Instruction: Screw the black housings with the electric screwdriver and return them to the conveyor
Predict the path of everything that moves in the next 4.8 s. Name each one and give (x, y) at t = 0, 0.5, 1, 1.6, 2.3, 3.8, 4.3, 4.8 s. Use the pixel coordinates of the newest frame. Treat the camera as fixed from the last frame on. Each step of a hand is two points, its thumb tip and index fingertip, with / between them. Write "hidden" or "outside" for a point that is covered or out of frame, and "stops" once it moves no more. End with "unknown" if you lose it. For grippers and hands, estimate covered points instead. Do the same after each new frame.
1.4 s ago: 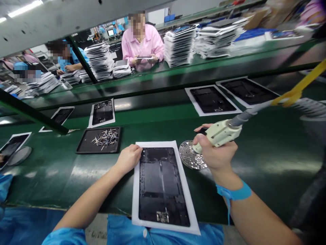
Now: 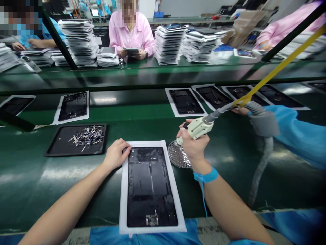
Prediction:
pale green electric screwdriver: (197, 129) (157, 133) (139, 135) (148, 131) (205, 132) (171, 173) (167, 176) (201, 144)
black tablet housing on white foam sheet: (151, 186) (151, 188) (149, 190) (150, 188) (149, 177) (148, 159) stops
left hand: (129, 147)/(129, 150) (128, 144)/(131, 146) (129, 144)/(132, 146) (128, 143)/(131, 145) (146, 138)/(145, 141) (149, 130)/(147, 130) (148, 129)/(147, 129) (126, 161)/(121, 165)
right hand: (180, 128)/(185, 122) (141, 135)/(146, 126) (125, 139)/(130, 130) (134, 135)/(139, 125) (184, 131)/(192, 124) (153, 177)/(152, 162) (149, 180)/(148, 167) (180, 144)/(184, 136)

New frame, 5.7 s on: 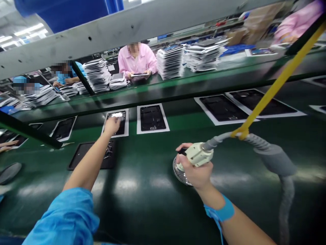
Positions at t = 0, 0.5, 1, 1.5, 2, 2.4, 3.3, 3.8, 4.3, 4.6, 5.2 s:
pale green electric screwdriver: (197, 155) (196, 155) (200, 149) (197, 148) (200, 151) stops
black tablet housing on white foam sheet: (117, 123) (80, 137) stops
black tablet housing on white foam sheet: (152, 118) (150, 117) (147, 129) (157, 200) (158, 212) (158, 209) (158, 209) (158, 209) (158, 209) (158, 209) (158, 207)
left hand: (119, 121)/(119, 121) (147, 131)/(149, 132) (142, 143)/(144, 145) outside/(157, 244) (143, 219)/(142, 217) (86, 155)/(88, 156) (92, 161)/(94, 163) (82, 158)/(81, 159) (107, 161)/(107, 157) (128, 165)/(130, 166) (136, 171)/(136, 170)
right hand: (178, 154)/(181, 149) (178, 154)/(179, 149) (182, 150)/(185, 144) stops

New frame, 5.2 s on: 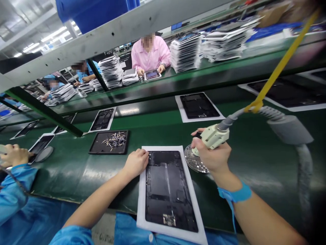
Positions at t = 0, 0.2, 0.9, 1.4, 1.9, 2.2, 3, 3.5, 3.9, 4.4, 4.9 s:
pale green electric screwdriver: (213, 137) (218, 137) (210, 130) (208, 130) (173, 135) (154, 139) (184, 129) (219, 132) (214, 131) (212, 131) (195, 146)
black tablet housing on white foam sheet: (169, 189) (168, 186) (168, 185) (168, 185) (166, 187) (166, 188) (165, 186) (165, 168) (167, 153) stops
left hand: (147, 158)/(147, 157) (149, 160)/(149, 156) (149, 151)/(150, 154) (149, 151)/(150, 153) (149, 151)/(150, 154) (150, 151)/(151, 155) (150, 149)/(151, 150) (161, 138)/(159, 141) (162, 128)/(161, 131) stops
right hand: (193, 138)/(197, 132) (196, 137)/(200, 132) (191, 130)/(196, 126) (190, 130)/(195, 126) (158, 137)/(162, 132) (142, 142)/(145, 136) (166, 132)/(171, 125) (197, 132)/(204, 125) (194, 132)/(199, 125) (193, 133)/(199, 126) (177, 147)/(180, 139)

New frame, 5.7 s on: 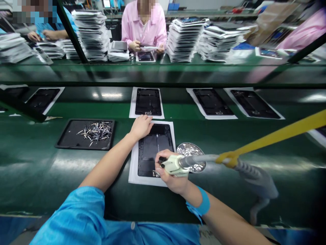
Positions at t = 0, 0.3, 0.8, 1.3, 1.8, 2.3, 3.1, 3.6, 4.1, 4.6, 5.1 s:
pale green electric screwdriver: (175, 165) (209, 150) (212, 143) (211, 142) (211, 143) (214, 140) (206, 135) (211, 136) stops
black tablet housing on white foam sheet: (154, 150) (159, 151) (159, 147) (105, 91) (89, 100) stops
black tablet housing on white foam sheet: (148, 102) (148, 102) (148, 102) (148, 102) (139, 98) (144, 103) (155, 188) (159, 194) stops
left hand: (152, 124)/(151, 121) (139, 150)/(131, 150) (125, 148)/(127, 147) (80, 98)/(80, 98) (128, 116)/(129, 115) (134, 121)/(135, 121) (158, 224)/(156, 219) (121, 176)/(120, 178) unknown
right hand: (157, 168)/(160, 156) (185, 150)/(187, 142) (189, 141)/(196, 134) (190, 139)/(193, 134) (189, 139)/(193, 134) (192, 137)/(195, 132) (189, 134)/(192, 129) stops

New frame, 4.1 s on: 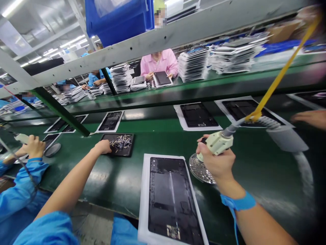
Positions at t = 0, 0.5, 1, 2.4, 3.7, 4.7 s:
pale green electric screwdriver: (218, 143) (218, 144) (217, 144) (219, 143) (160, 145) (229, 144)
right hand: (197, 143)/(202, 139) (197, 143)/(202, 138) (197, 144)/(201, 139) (199, 141)/(206, 136) (148, 148)/(152, 141) (207, 142)/(215, 136)

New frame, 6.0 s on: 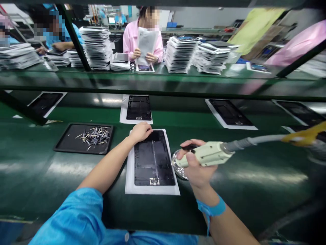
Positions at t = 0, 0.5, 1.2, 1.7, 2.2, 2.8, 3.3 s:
pale green electric screwdriver: (206, 154) (175, 170) (209, 158) (208, 152) (206, 153) (203, 153) (206, 151)
black tablet housing on white foam sheet: (152, 158) (149, 159) (153, 160) (154, 151) (164, 106) (158, 108) (158, 108)
black tablet housing on white foam sheet: (138, 108) (138, 108) (138, 108) (138, 108) (138, 108) (123, 104) hidden
left hand: (152, 130)/(150, 132) (152, 131)/(150, 132) (135, 157)/(126, 154) (128, 142)/(130, 139) (147, 106)/(147, 104) (120, 123)/(124, 122) (134, 126)/(135, 126)
right hand: (184, 151)/(189, 145) (158, 174)/(159, 161) (184, 155)/(186, 149) (186, 148)/(191, 143) (184, 149)/(188, 144) (182, 150)/(187, 145) (186, 148)/(190, 143)

